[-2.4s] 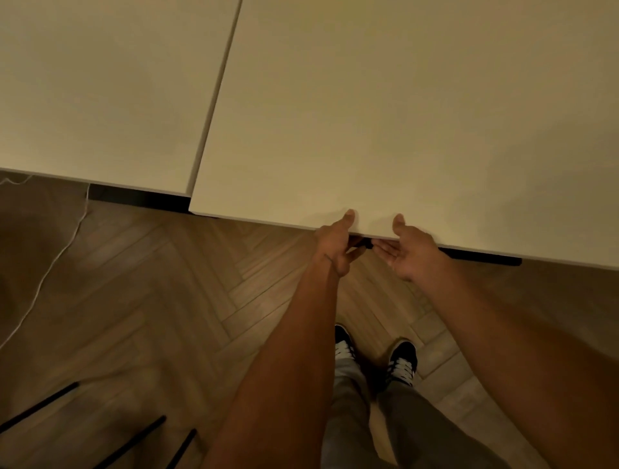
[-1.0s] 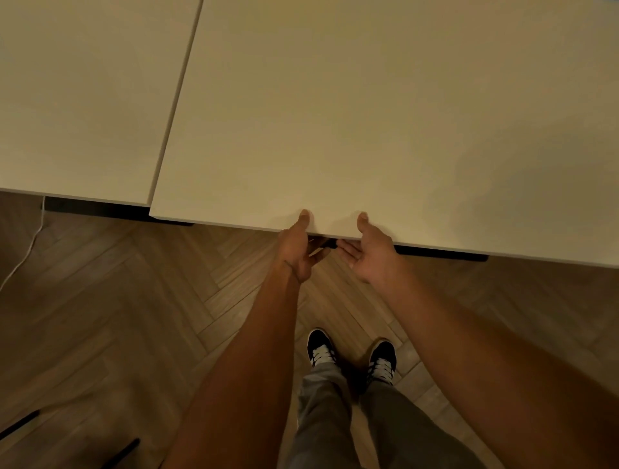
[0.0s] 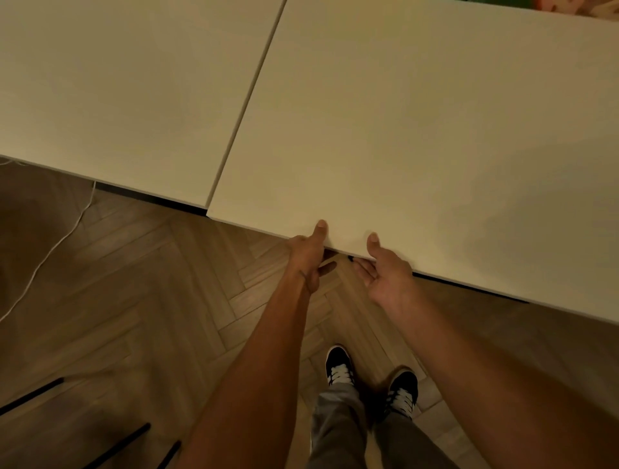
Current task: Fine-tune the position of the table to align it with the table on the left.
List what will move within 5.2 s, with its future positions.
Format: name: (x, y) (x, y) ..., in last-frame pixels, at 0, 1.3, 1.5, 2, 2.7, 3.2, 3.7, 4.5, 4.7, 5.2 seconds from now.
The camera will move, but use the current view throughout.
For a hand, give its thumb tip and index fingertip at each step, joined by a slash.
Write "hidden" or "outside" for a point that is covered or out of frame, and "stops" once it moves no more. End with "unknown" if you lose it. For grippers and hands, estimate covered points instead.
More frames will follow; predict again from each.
white rectangular table: (493, 121) (596, 162) (608, 166) (615, 167) (599, 161) (583, 159) (602, 161) outside outside outside
left hand: (323, 222)/(316, 236) (461, 243)/(416, 252) (482, 247)/(432, 255) (476, 257)/(443, 261) (467, 248)/(434, 258) (467, 247)/(427, 258) (498, 258)/(459, 262) (532, 268)/(480, 269) (529, 267)/(482, 268) (547, 270)/(498, 269)
right hand: (365, 235)/(362, 246) (499, 261)/(492, 272) (500, 268)/(492, 276) (503, 267)/(502, 279) (500, 257)/(490, 269) (500, 260)/(493, 272) (562, 277)/(560, 290) (574, 273)/(555, 287) (574, 273)/(555, 287) outside/(615, 300)

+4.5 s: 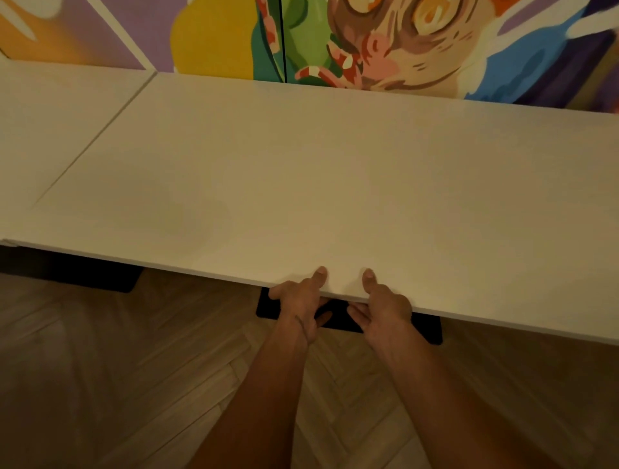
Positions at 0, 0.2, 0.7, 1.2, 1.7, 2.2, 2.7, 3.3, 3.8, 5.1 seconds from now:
white rectangular table: (372, 176) (375, 178) (381, 184) (386, 177) (388, 178) (396, 180) (405, 179) (405, 172) (437, 190) (451, 189)
left hand: (326, 270)/(298, 282) (325, 270)/(300, 281) (334, 268)/(312, 280) (362, 270)/(335, 284) (364, 270)/(337, 282) (366, 270)/(340, 280) (366, 272)/(344, 276) (445, 284)/(403, 292) (445, 285)/(408, 288) (448, 283)/(415, 282)
right hand: (361, 270)/(360, 290) (361, 269)/(360, 289) (400, 278)/(402, 292) (420, 278)/(429, 296) (424, 274)/(427, 293) (426, 273)/(428, 292) (453, 283)/(452, 298) (498, 286)/(498, 302) (503, 288)/(497, 302) (504, 281)/(500, 297)

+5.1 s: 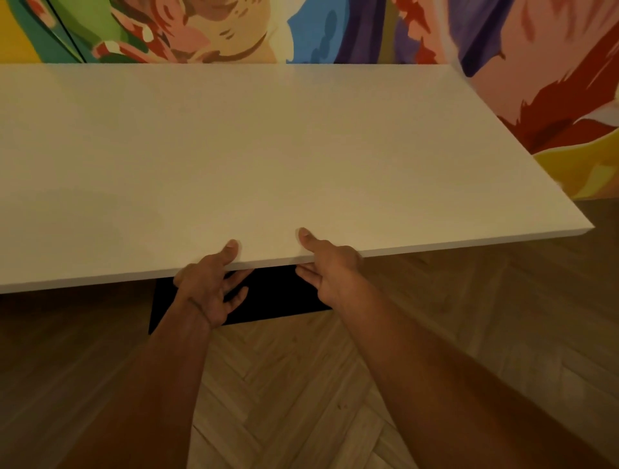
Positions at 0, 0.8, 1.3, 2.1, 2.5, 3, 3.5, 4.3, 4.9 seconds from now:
white rectangular table: (222, 143) (228, 144) (229, 142) (226, 136) (239, 136) (265, 140) (278, 137) (276, 139) (266, 134)
left hand: (243, 241)/(229, 250) (243, 242)/(230, 248) (242, 242)/(234, 247) (297, 244)/(292, 256) (329, 232)/(310, 248) (329, 232)/(309, 248) (329, 232)/(310, 246) (328, 231)/(313, 244) (346, 232)/(336, 241)
right hand: (292, 226)/(315, 246) (291, 226)/(316, 245) (293, 227)/(319, 246) (347, 237)/(351, 249) (375, 227)/(378, 239) (378, 225)/(379, 240) (380, 223)/(383, 240) (379, 223)/(380, 241) (400, 224)/(396, 239)

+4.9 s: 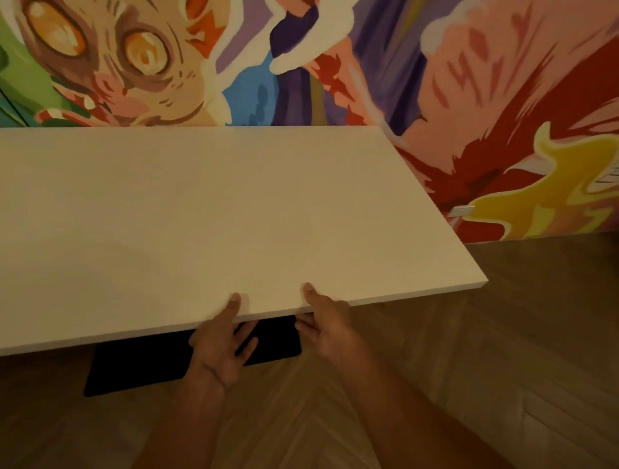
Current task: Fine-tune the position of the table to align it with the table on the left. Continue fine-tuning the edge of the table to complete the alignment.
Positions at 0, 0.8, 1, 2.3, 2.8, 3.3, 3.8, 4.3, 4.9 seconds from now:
white rectangular table: (160, 205) (135, 206) (129, 207) (139, 202) (130, 204) (109, 195) (119, 189) (66, 177) (44, 184)

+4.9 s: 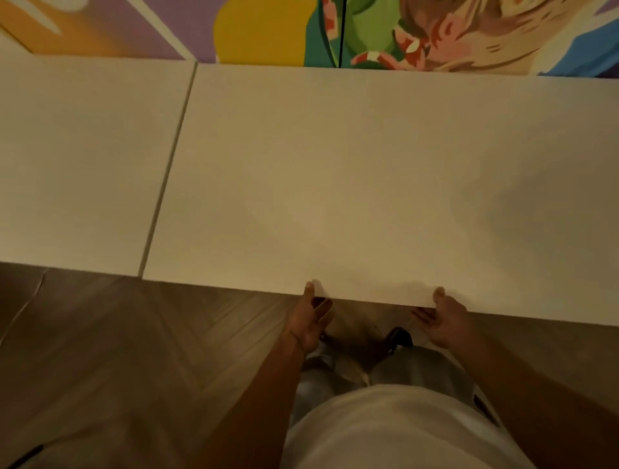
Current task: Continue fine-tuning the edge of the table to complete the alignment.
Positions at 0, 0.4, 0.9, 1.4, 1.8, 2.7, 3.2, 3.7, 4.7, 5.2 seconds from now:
white rectangular table: (445, 179) (453, 178) (438, 171) (427, 177) (426, 172) (420, 178) (403, 181) stops
left hand: (311, 284)/(317, 290) (295, 277)/(305, 288) (261, 272)/(276, 284) (247, 273)/(258, 279) (248, 275)/(256, 284) (232, 268)/(243, 275) (217, 273)/(229, 277) (195, 269)/(215, 273) (194, 267)/(207, 275) (188, 264)/(207, 270)
right hand: (432, 287)/(424, 297) (398, 283)/(390, 293) (387, 276)/(375, 289) (348, 278)/(348, 287) (351, 278)/(351, 289) (318, 275)/(311, 285) (284, 269)/(280, 282) (271, 273)/(269, 280) (276, 271)/(274, 281) (266, 271)/(267, 279)

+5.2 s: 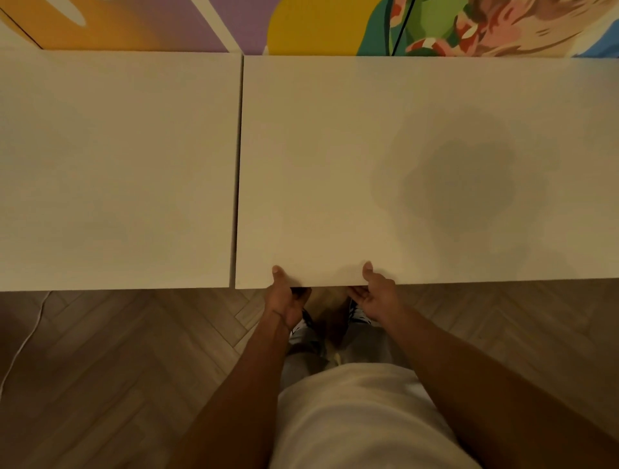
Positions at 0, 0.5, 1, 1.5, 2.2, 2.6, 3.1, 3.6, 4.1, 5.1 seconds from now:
white rectangular table: (520, 160) (519, 161) (522, 159) (526, 162) (492, 174) (485, 176) (471, 172) (482, 167) (491, 165) (495, 169)
left hand: (279, 268)/(293, 272) (274, 266)/(287, 275) (275, 267)/(287, 276) (281, 268)/(293, 271) (279, 274)/(288, 280) (276, 274)/(285, 280) (273, 269)/(282, 281) stops
right hand: (361, 265)/(357, 273) (359, 266)/(356, 275) (360, 267)/(357, 274) (356, 265)/(353, 276) (330, 275)/(325, 280) (327, 273)/(321, 281) (322, 272)/(319, 278) (319, 271)/(316, 277) (348, 261)/(339, 273) (339, 267)/(338, 277)

